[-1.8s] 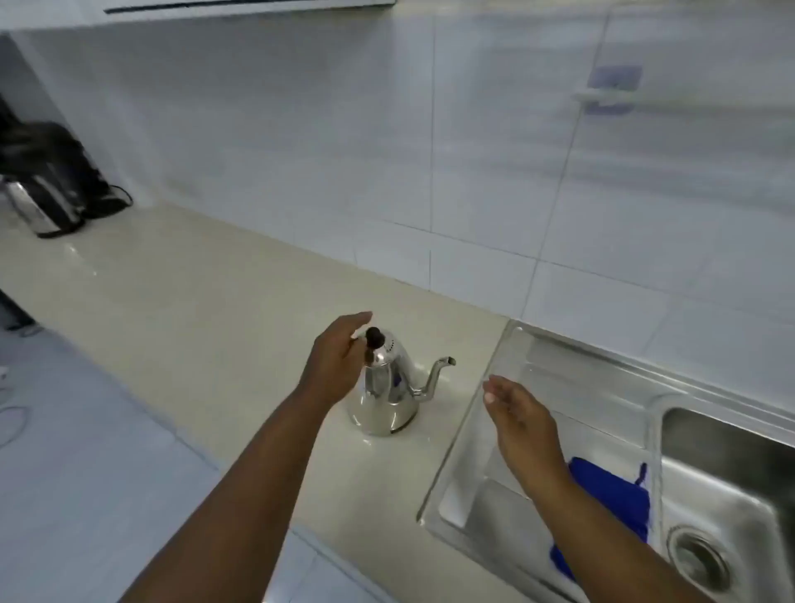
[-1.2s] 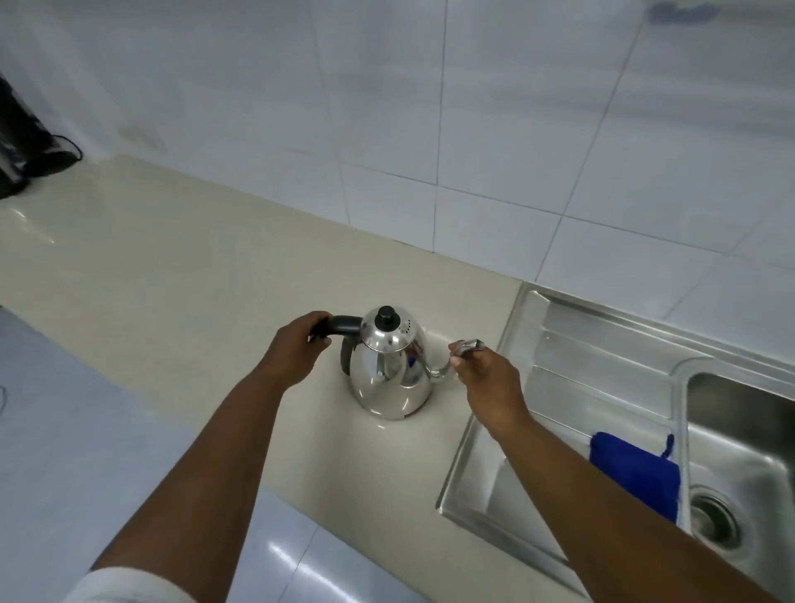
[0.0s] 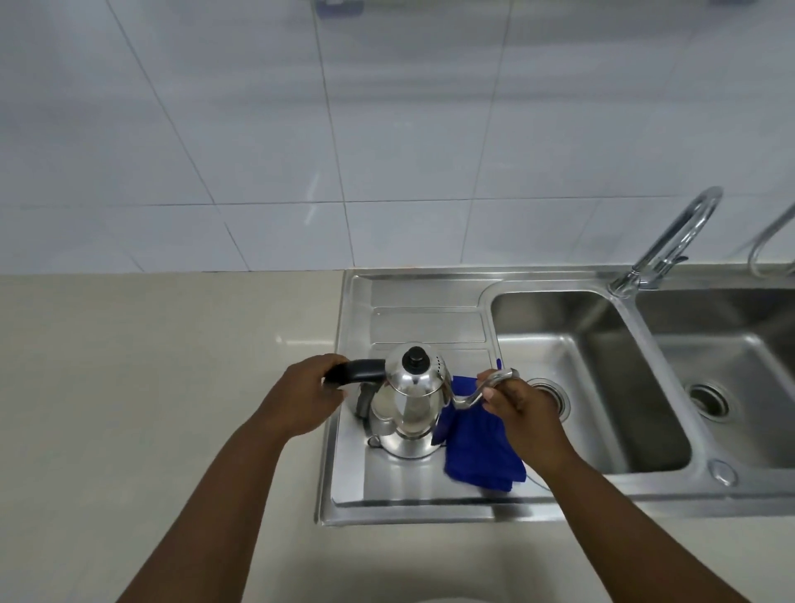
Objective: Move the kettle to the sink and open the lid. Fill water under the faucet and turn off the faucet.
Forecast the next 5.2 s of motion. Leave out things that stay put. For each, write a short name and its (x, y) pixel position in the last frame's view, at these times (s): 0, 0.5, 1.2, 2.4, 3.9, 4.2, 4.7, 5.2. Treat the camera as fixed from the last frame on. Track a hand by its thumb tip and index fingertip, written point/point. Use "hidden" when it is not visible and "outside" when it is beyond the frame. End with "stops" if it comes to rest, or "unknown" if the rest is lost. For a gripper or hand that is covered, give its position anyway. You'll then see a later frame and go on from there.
steel gooseneck kettle: (410, 407) (419, 409) (411, 404) (408, 403) (646, 346) (639, 329) (624, 323) (615, 321)
steel kettle lid with black knob: (415, 366) (420, 361) (287, 387) (278, 432) stops
left hand: (340, 392)/(353, 365) (428, 355)/(421, 331) (289, 380)/(278, 352) (345, 394)/(356, 362) (582, 336)/(588, 327) (573, 328)/(582, 315) (563, 319)/(567, 308) (557, 315)/(560, 306)
right hand: (485, 394)/(477, 386) (484, 391)/(475, 384) (490, 388)/(479, 381) (482, 386)/(474, 378) (725, 320)/(711, 307) (699, 277)/(689, 251) (697, 312)/(680, 283) (665, 299)/(656, 298)

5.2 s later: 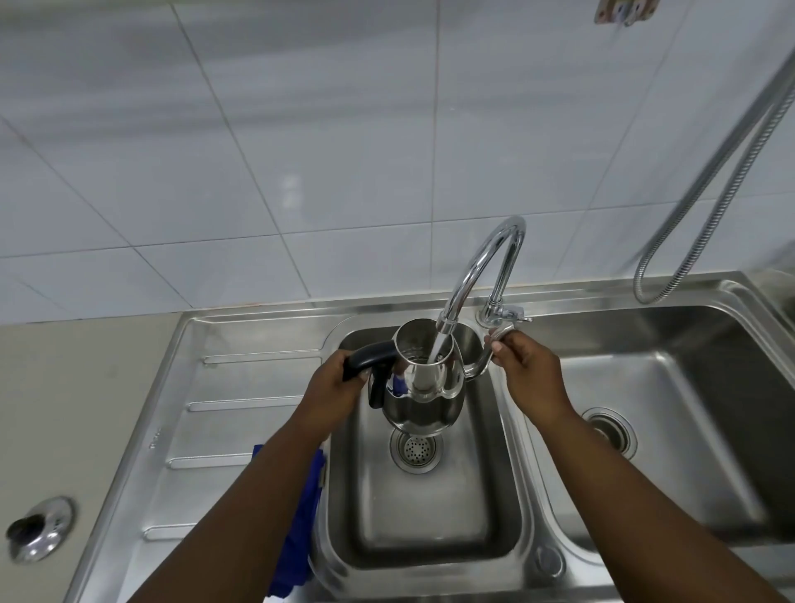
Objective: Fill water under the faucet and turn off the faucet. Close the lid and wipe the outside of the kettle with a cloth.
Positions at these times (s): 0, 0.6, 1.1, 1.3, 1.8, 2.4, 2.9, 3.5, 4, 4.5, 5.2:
steel gooseneck kettle: (425, 380) (425, 377) (426, 377) (426, 377) (426, 378) (425, 377) (410, 404) (235, 501) (131, 516) (139, 516) (141, 515)
chrome faucet lever: (517, 315) (517, 315) (517, 315) (517, 315) (518, 314) (518, 308) (523, 296) stops
left hand: (364, 374)/(366, 362) (366, 371)/(368, 357) (366, 371)/(368, 358) (367, 371)/(368, 358) (365, 375)/(366, 360) (364, 374)/(366, 361) (343, 398)/(347, 384) (164, 482)/(167, 450) (62, 506)/(82, 460) (79, 507)/(88, 463) (28, 546)/(31, 513)
right hand: (495, 347)/(487, 344) (496, 343)/(487, 340) (497, 345)/(488, 340) (496, 343)/(487, 338) (510, 368)/(524, 321) (515, 342)/(526, 292) (482, 378)/(474, 364) (332, 467)/(314, 460) (222, 493)/(216, 481) (225, 499)/(216, 485) (224, 518)/(196, 509)

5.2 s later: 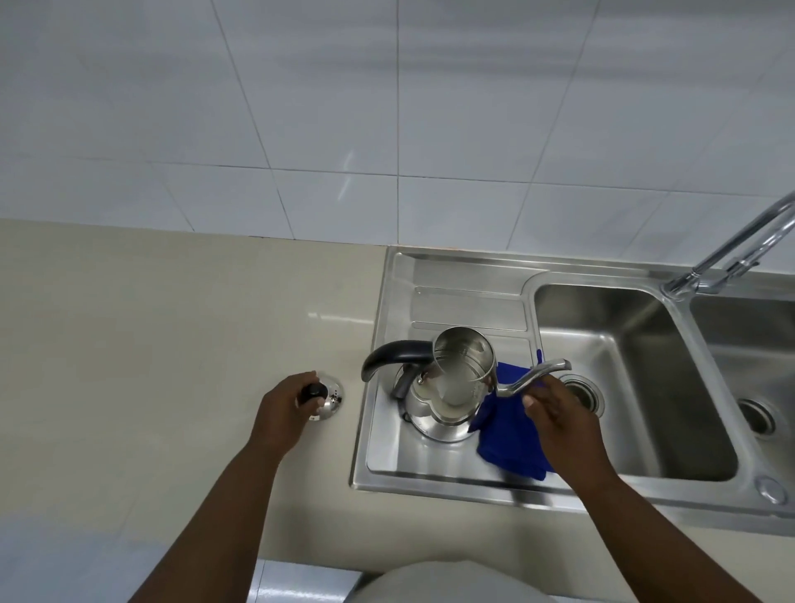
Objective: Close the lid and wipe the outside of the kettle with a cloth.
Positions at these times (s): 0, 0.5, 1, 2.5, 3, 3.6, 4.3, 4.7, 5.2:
steel kettle lid with black knob: (319, 395) (419, 341) (468, 353) (458, 353) (460, 357) (462, 357) (462, 352) (470, 359) (469, 358)
blue cloth: (513, 429) (513, 429) (513, 429) (513, 429) (510, 411) (480, 377) (471, 353) (486, 375) (478, 395)
left hand: (319, 406)/(317, 381) (420, 344)/(421, 312) (474, 351)/(473, 322) (473, 355)/(479, 332) (471, 352)/(479, 333) (474, 348)/(479, 332) (460, 330)/(484, 323) (465, 331)/(477, 323) (486, 353)/(484, 326)
right hand: (527, 399)/(520, 384) (528, 384)/(521, 383) (531, 385)/(525, 385) (492, 335)/(480, 327) (493, 415)/(518, 384) (508, 355)/(493, 339) (482, 369)/(493, 332) (497, 382)/(512, 355) (513, 383)/(503, 366)

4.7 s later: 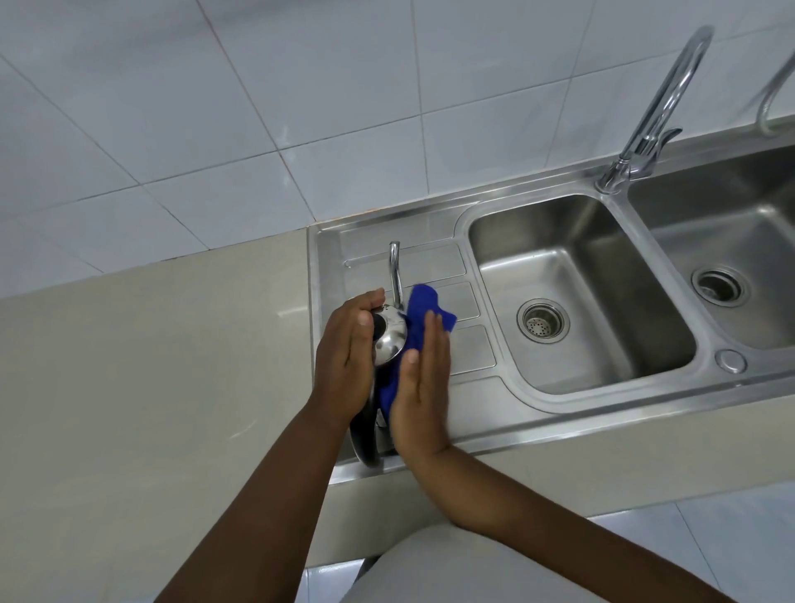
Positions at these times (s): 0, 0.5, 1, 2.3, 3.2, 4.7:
steel gooseneck kettle: (384, 369) (390, 366) (401, 366) (379, 367) (375, 367) (393, 341)
steel kettle lid with black knob: (383, 332) (383, 330) (392, 327) (381, 321) hidden (375, 314)
blue cloth: (416, 338) (423, 358) (434, 367) (405, 337) (368, 320) (406, 293)
left hand: (357, 308)/(380, 292) (392, 322)/(388, 292) (406, 322)/(398, 271) (395, 299)/(356, 259) (383, 290)/(369, 252) (413, 317)/(362, 256)
right hand: (415, 347)/(430, 312) (442, 339)/(436, 322) (454, 342)/(440, 330) (415, 336)/(417, 302) (379, 272)/(355, 273) (411, 277)/(385, 298)

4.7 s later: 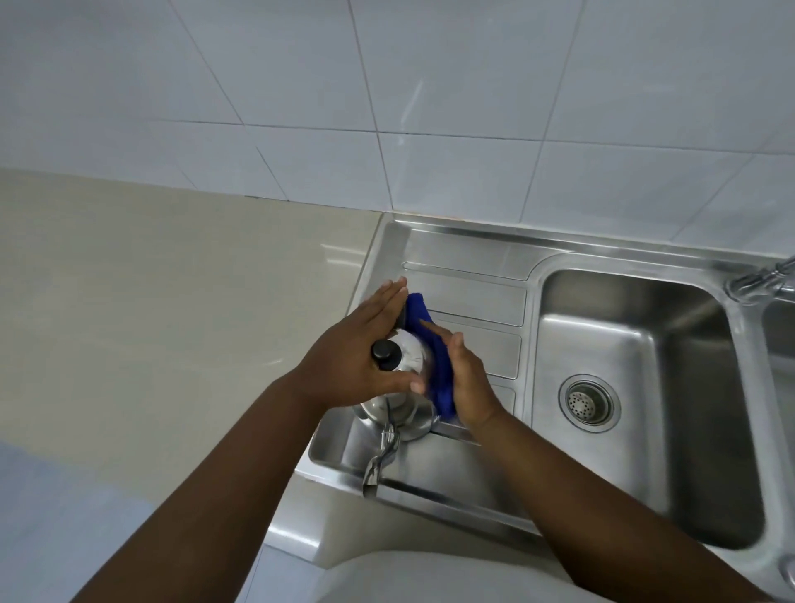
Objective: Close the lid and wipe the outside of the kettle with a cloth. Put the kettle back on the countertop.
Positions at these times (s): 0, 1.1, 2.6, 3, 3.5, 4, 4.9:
steel gooseneck kettle: (400, 392) (384, 415) (384, 416) (387, 406) (393, 405) (395, 405) (387, 381)
steel kettle lid with black knob: (394, 356) (392, 359) (403, 366) (407, 362) (405, 359) (404, 356) (401, 336)
blue cloth: (431, 353) (420, 374) (434, 383) (445, 373) (462, 430) (482, 430) (485, 444)
left hand: (427, 382)/(408, 284) (411, 370)/(410, 308) (416, 372)/(427, 319) (419, 359)/(426, 308) (417, 359)/(425, 308) (413, 358)/(438, 315) (326, 363)/(333, 339)
right hand: (449, 327)/(419, 328) (429, 318)/(401, 323) (428, 398)/(449, 358) (438, 388)/(464, 355) (460, 462)/(470, 413) (438, 453)/(465, 409) (482, 378)/(474, 364)

